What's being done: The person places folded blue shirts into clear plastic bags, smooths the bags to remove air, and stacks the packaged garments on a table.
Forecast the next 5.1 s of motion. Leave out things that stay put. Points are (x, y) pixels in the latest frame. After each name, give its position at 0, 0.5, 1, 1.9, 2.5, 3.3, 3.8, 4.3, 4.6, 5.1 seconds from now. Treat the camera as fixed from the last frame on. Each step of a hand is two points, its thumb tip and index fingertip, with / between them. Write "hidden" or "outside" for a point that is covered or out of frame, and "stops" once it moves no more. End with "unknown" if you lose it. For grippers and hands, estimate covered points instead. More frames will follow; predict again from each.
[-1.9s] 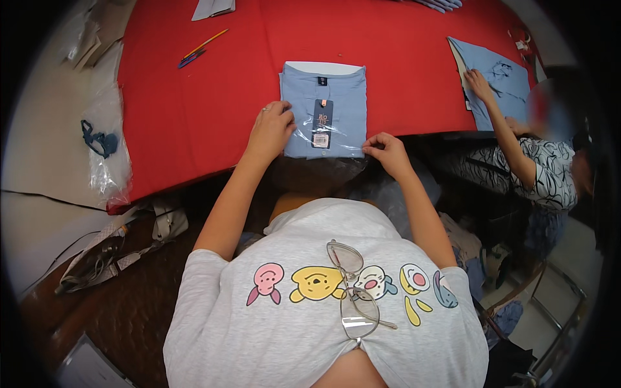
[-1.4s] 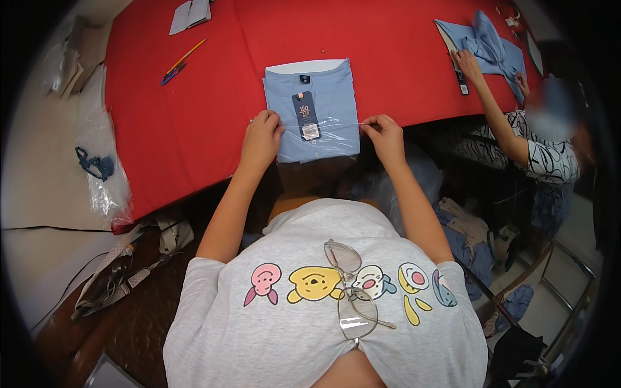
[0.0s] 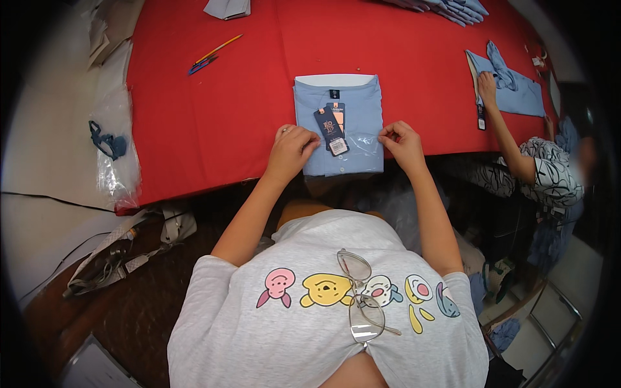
folded blue shirt with tags: (340, 125) (340, 125) (340, 125) (340, 118) (340, 127) (337, 135) stops
clear plastic bag: (343, 169) (342, 167) (343, 161) (342, 147) (342, 151) (339, 158) (339, 158) (337, 153) (336, 151) (338, 147)
left hand: (315, 144)/(313, 137) (321, 140)/(321, 135) (320, 127)/(320, 124) (317, 110)/(315, 106) (317, 124)/(310, 121) (315, 134)/(312, 129) (315, 130)/(310, 128) (316, 124)/(312, 122) (317, 117)/(313, 115) (314, 108)/(311, 106)
right hand: (382, 139)/(383, 132) (357, 139)/(357, 133) (364, 134)/(361, 127) (369, 118)/(366, 114) (336, 96)/(337, 90) (337, 132)/(337, 130) (349, 106)/(349, 97) (365, 143)/(356, 105) (369, 146)/(367, 132) (368, 128)/(371, 124)

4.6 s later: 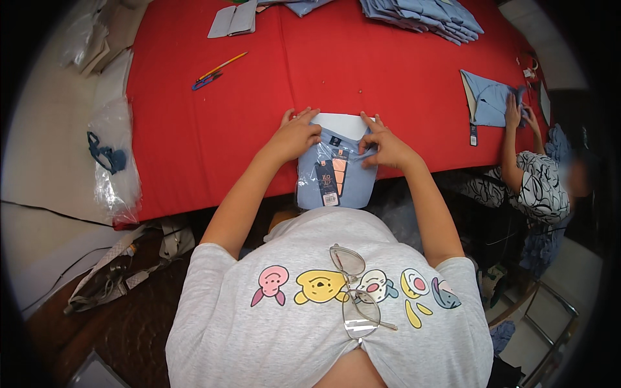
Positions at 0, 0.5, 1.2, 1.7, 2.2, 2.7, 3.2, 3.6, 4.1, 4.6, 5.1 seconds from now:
folded blue shirt with tags: (337, 161) (338, 161) (335, 161) (345, 102) (314, 147) (316, 140) (315, 138) (316, 125) (308, 126) (318, 127) (311, 96)
clear plastic bag: (336, 172) (338, 168) (335, 164) (345, 111) (283, 101) (285, 93) (300, 103) (300, 103) (301, 103) (304, 101) (313, 116)
left hand: (319, 139)/(315, 137) (317, 131)/(314, 129) (319, 168)/(305, 156) (296, 167)/(296, 147) (279, 190)/(283, 182) (302, 140)/(308, 125) (321, 186)/(335, 159) (313, 158)/(321, 143) (304, 147)/(311, 138) (315, 164)/(327, 143) (306, 141)/(316, 115)
right hand: (367, 168)/(366, 155) (367, 151)/(371, 148) (360, 157)/(369, 147) (406, 116)/(396, 95) (380, 182)/(382, 173) (347, 179)/(344, 177) (351, 183)/(349, 180) (347, 169)/(346, 168) (319, 159)/(320, 160) (321, 163)/(319, 164) (313, 176)/(310, 179)

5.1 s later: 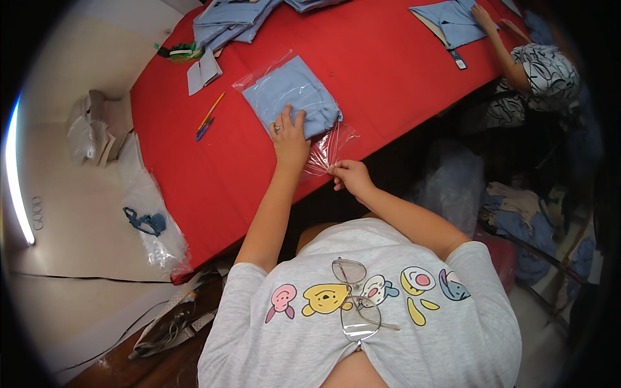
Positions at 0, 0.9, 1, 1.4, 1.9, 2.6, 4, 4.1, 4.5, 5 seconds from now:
folded blue shirt with tags: (292, 99) (291, 102) (290, 102) (298, 104) (298, 111) (305, 115) stops
clear plastic bag: (298, 113) (298, 117) (297, 116) (304, 116) (302, 118) (308, 122) (302, 119) stops
left hand: (309, 140)/(304, 113) (314, 136)/(307, 128) (313, 137)/(308, 132) (333, 149)/(328, 144) (297, 122)/(295, 115) (314, 115)/(302, 87) (304, 166)/(306, 162) (303, 163)/(305, 162) (301, 162)/(303, 162) (289, 146)/(289, 154)
right hand: (330, 168)/(329, 172) (365, 160)/(367, 158) (349, 164)/(345, 153) (313, 126)/(320, 94) (300, 150)/(292, 126) (364, 191)/(355, 172) (370, 138)/(368, 135) (371, 133)/(369, 131) (360, 124)/(357, 123) (345, 111)/(351, 104)

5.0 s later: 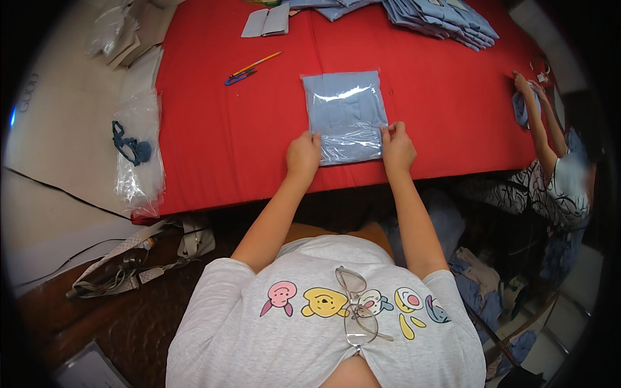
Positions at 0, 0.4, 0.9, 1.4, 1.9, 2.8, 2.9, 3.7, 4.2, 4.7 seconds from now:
folded blue shirt with tags: (346, 116) (344, 116) (344, 116) (368, 155) (347, 147) (354, 111) (357, 87) outside stops
clear plastic bag: (346, 116) (344, 116) (344, 116) (368, 153) (347, 146) (354, 109) (357, 85) outside stops
left hand: (318, 136)/(314, 143) (350, 141)/(357, 119) (349, 149)/(350, 117) (322, 168)/(329, 135) (314, 150)/(316, 150) (337, 146)/(333, 135) (340, 128)/(334, 118) (306, 113)/(303, 109) (207, 158)/(203, 154) (160, 182)/(160, 185)
right hand: (385, 131)/(393, 128) (377, 165)/(362, 147) (378, 148)/(362, 135) (396, 96)/(390, 96) (398, 140)/(402, 132) (386, 153)/(384, 140) (392, 131)/(388, 119) outside (394, 48)/(392, 43) (361, 75)/(361, 75)

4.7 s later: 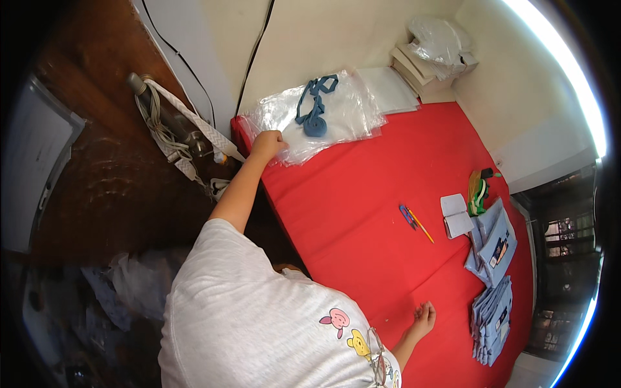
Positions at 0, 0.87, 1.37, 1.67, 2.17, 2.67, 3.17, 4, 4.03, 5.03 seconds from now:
clear plastic bag: hidden (323, 106) (360, 227) (356, 236) (349, 212) (347, 220) (335, 212) (329, 229) (331, 230) (346, 236)
bunch of clear plastic bags: hidden (321, 108) (359, 228) (357, 239) (355, 226) (351, 231) (361, 239) stops
blue pens: (408, 216) (408, 216) (408, 216) (408, 216) (408, 216) (405, 224) (385, 224) (385, 234) (385, 234) (394, 235)
left hand: (285, 145)/(280, 144) (332, 72)/(341, 81) (351, 274)/(348, 271) (332, 221)/(333, 202) (314, 192)/(312, 191) (316, 207)/(314, 205) (308, 183)/(311, 185) (317, 179)/(323, 187) (315, 185)/(320, 192) (317, 216)/(327, 219)
right hand: (428, 305)/(428, 303) (389, 248)/(388, 239) (377, 259)/(375, 260) (386, 260)/(383, 266) (409, 225)/(414, 224) (399, 230)/(395, 230) (362, 245)/(373, 232) (365, 250)/(365, 249) (364, 249)/(365, 250) (389, 238)/(397, 239)

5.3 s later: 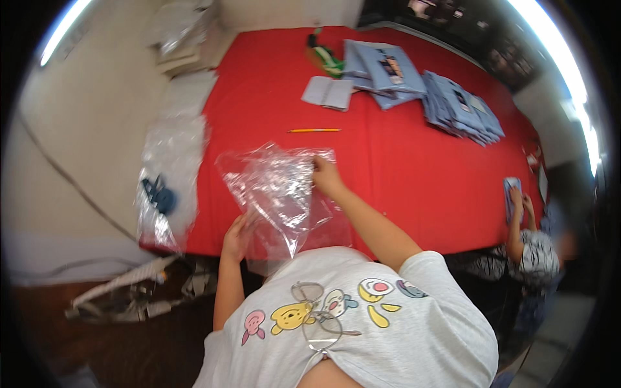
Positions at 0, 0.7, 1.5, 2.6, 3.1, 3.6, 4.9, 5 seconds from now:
folded blue shirt with tags: (454, 101) (454, 101) (446, 97) (394, 215) (404, 214) stops
clear plastic bag: (281, 199) (404, 203) (452, 209) (455, 209) (478, 217) (451, 235) (468, 278) (469, 278)
blue pens: (301, 174) (286, 201) stops
left hand: (239, 220)/(248, 215) (383, 172)/(381, 167) (448, 119)/(458, 104) (407, 251)/(409, 228) (431, 229)/(423, 202) (443, 228)/(441, 219) (453, 267)/(460, 253) (454, 269)/(457, 260)
right hand: (303, 171)/(302, 163) (427, 205)/(425, 203) (469, 209)/(468, 210) (475, 203)/(474, 203) (492, 230)/(487, 223) (478, 246)/(476, 246) (483, 271)/(481, 269) (485, 270)/(483, 268)

